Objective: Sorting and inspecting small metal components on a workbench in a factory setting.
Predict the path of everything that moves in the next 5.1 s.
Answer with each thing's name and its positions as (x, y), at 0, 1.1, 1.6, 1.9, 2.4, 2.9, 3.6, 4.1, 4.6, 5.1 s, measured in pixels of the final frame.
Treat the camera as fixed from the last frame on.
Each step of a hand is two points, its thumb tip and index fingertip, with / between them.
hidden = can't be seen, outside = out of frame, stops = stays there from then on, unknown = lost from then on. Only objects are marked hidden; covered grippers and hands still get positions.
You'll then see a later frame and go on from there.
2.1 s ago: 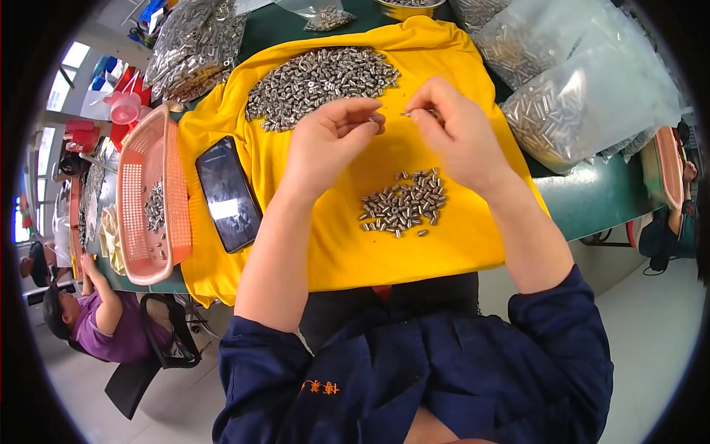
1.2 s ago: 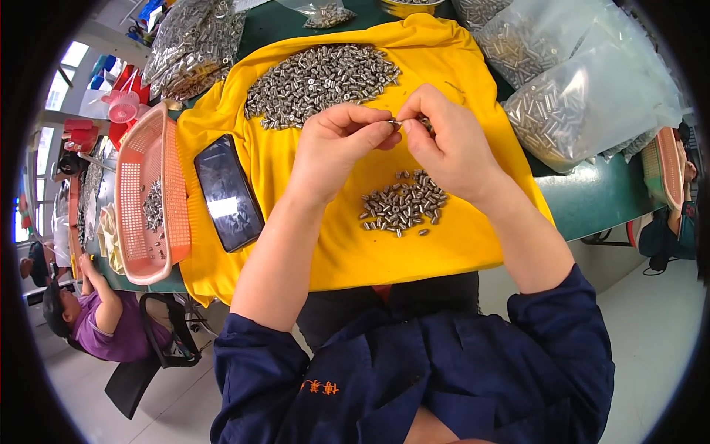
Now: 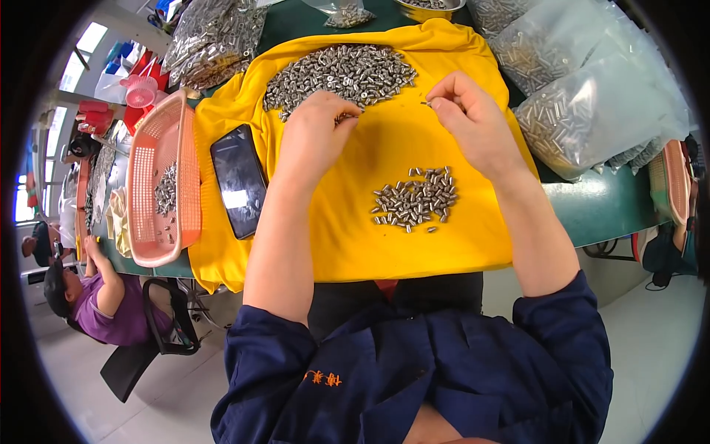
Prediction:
small thin metal screw: (425, 103) (409, 127) (418, 113) (415, 118) (413, 122) (418, 119) (432, 96) (433, 102) (421, 107) (407, 124)
small silver metal cap: hidden (404, 129) (399, 121) (396, 116) (408, 124) (413, 120) hidden hidden hidden hidden
small silver metal cap: hidden hidden hidden hidden hidden hidden hidden hidden (375, 103) (400, 122)
left hand: (347, 121)/(351, 111) (401, 133)/(400, 125) (388, 128)/(392, 115) (386, 118)/(392, 108) (397, 122)/(400, 115) (403, 122)/(404, 114) (342, 117)/(347, 107) (342, 126)/(352, 121) (368, 110)/(371, 101) (402, 130)/(406, 120)
right hand: (435, 102)/(433, 101) (417, 128)/(419, 123) (430, 114)/(432, 110) (427, 116)/(427, 115) (425, 122)/(426, 119) (427, 117)/(425, 117) (442, 94)/(440, 95) (440, 102)/(442, 104) (430, 105)/(427, 106) (424, 120)/(422, 118)

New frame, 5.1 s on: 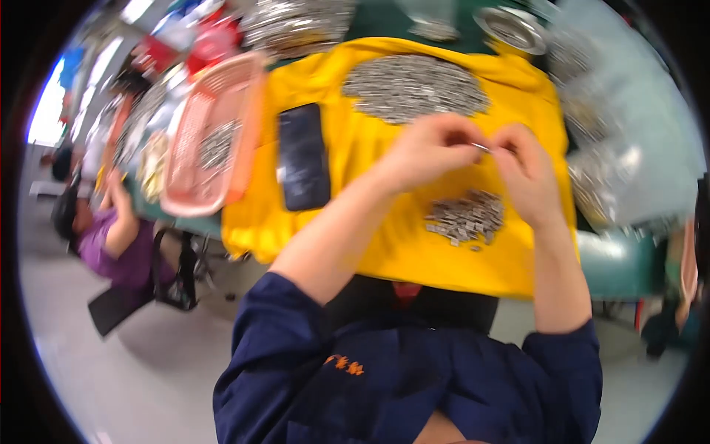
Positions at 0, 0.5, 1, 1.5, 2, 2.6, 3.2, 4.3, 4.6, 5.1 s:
small thin metal screw: (487, 150) (503, 150) (509, 146) (514, 143) (510, 145) (501, 145) (494, 143) (516, 131) (514, 129) (504, 129)
small silver metal cap: (479, 147) (495, 149) (500, 146) (504, 145) (500, 147) hidden hidden hidden hidden hidden
left hand: (480, 154)/(485, 146) (494, 153)/(494, 145) (497, 151)/(497, 145) (499, 152)/(500, 147) (495, 153)/(496, 148) (475, 141)/(478, 136) (471, 135)/(475, 129) (472, 175)/(478, 168) (453, 122)/(456, 113) (454, 117)/(451, 113)
right hand: (502, 151)/(500, 149) (515, 149)/(512, 147) (516, 147)/(512, 144) (519, 146)/(517, 147) (517, 149)/(514, 148) (516, 142)/(512, 143) (502, 144)/(500, 144) (522, 134)/(517, 135) (523, 130)/(516, 128) (513, 131)/(508, 131)

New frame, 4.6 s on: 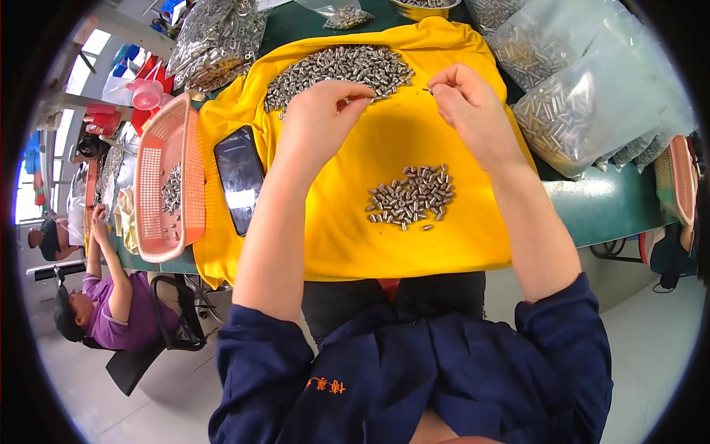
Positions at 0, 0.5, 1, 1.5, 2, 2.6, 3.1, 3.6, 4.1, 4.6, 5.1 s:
small thin metal screw: (427, 90) (416, 94) (408, 113) (406, 120) (406, 119) (409, 110) (408, 116) (407, 119) (409, 119) (435, 76) (416, 103)
small silver metal cap: hidden hidden (400, 120) (401, 120) (403, 121) (388, 109) (403, 118) (404, 121) (406, 122) hidden hidden
left hand: (363, 105)/(366, 94) (371, 98)/(367, 95) (394, 122)/(395, 115) unknown
right hand: (437, 87)/(430, 89) (425, 93)/(421, 94) (420, 107)/(419, 108) (418, 120)/(418, 118) (418, 119)/(421, 118) (419, 108)/(419, 109) (418, 115)/(417, 113) (417, 120)/(419, 116) (417, 120)/(418, 119) (452, 74)/(451, 75) (427, 102)/(428, 101)

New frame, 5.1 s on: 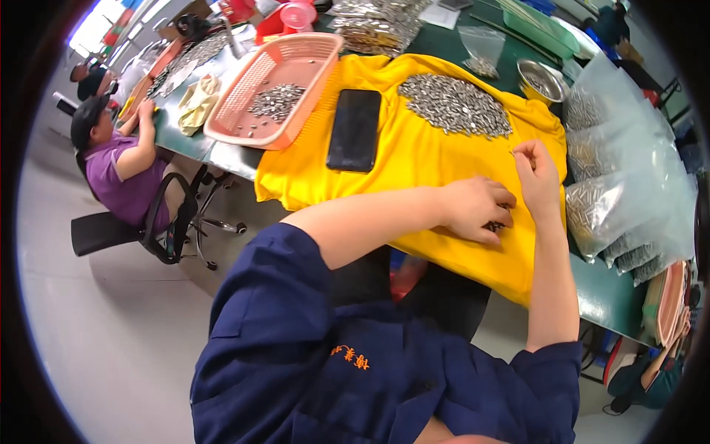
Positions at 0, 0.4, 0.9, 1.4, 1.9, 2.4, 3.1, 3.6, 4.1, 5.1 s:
small thin metal screw: (511, 152) (535, 184) (535, 186) (533, 189) (533, 191) (535, 184) (556, 191) (551, 186) (543, 183) (544, 185)
handful of silver metal caps: (494, 222) (489, 226) (487, 225) (490, 220) (493, 216) (503, 173) (261, 73) hidden hidden hidden
handful of silver metal caps: hidden hidden hidden hidden hidden (460, 205) (460, 205) (460, 205) (470, 221) (476, 206)
left hand: (496, 239)/(505, 224) (494, 239)/(500, 228) (494, 237)/(497, 223) (492, 243)/(492, 231) (496, 241)/(490, 228) (522, 181)/(510, 187) (274, 57)/(273, 69) (346, 74)/(352, 53) (470, 234)/(501, 208) (480, 218)/(485, 193)
right hand: (520, 155)/(519, 155) (536, 187)/(537, 184) (539, 189)/(540, 186) (538, 193)/(538, 189) (539, 197)/(538, 192) (544, 192)/(542, 189) (558, 198)/(556, 194) (555, 193)/(556, 188) (546, 191)/(549, 188) (548, 192)/(550, 189)

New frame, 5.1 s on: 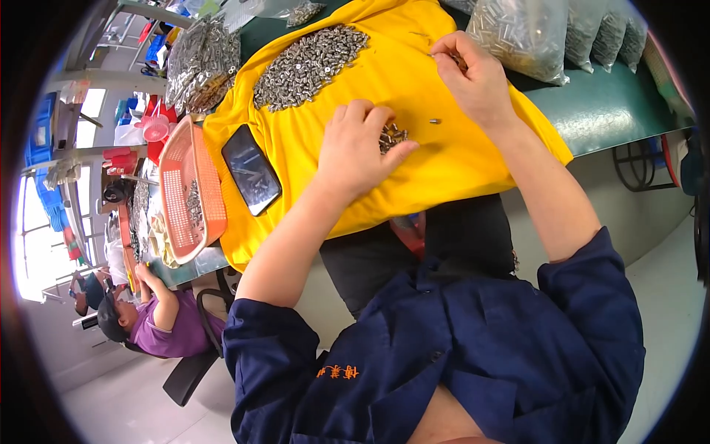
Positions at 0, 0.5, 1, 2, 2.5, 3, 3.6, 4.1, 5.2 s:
small thin metal screw: (430, 55) (428, 60) (432, 60) (434, 61) (447, 55) (437, 50) (445, 43) (444, 44) (458, 41)
handful of silver metal caps: (388, 137) (398, 150) (402, 151) (400, 113) (158, 176) hidden hidden hidden hidden
left hand: (403, 143)/(387, 116) (401, 161)/(398, 142) (408, 158)/(399, 150) (416, 81)/(418, 103) (145, 156)/(155, 165) (187, 154)/(184, 142) (430, 141)/(426, 132) (348, 138)/(347, 133) (400, 158)/(390, 146)
right hand: (440, 58)/(441, 52) (438, 63)/(439, 58) (445, 62)/(443, 58) (444, 62)/(440, 59) (456, 57)/(451, 53) (442, 53)/(442, 49) (455, 46)/(455, 43) (452, 45)/(452, 43) (466, 44)/(463, 40)

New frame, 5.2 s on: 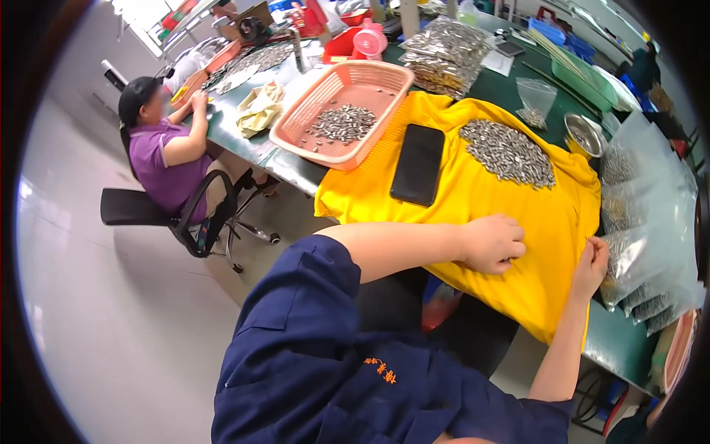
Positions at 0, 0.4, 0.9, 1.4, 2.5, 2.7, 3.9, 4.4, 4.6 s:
small thin metal screw: (588, 239) (583, 238) (582, 240) (578, 240) (585, 241) (582, 236) (559, 253) (520, 299) (521, 298)
handful of silver metal caps: (506, 253) (503, 260) (499, 262) (493, 263) hidden hidden hidden hidden hidden
left hand: (507, 267)/(510, 255) (502, 273)/(503, 261) (500, 273)/(500, 264) (500, 275)/(488, 262) (365, 73)/(363, 68) (452, 193)/(460, 181) (449, 277)/(471, 236) (496, 241)/(489, 226) (508, 253)/(496, 233)
right hand: (590, 244)/(590, 241) (585, 242)/(586, 239) (581, 243)/(582, 242) (580, 244)/(580, 242) (586, 246)/(588, 241) (583, 240)/(585, 237) (560, 262)/(562, 256) (522, 311)/(524, 305) (521, 309)/(524, 305)

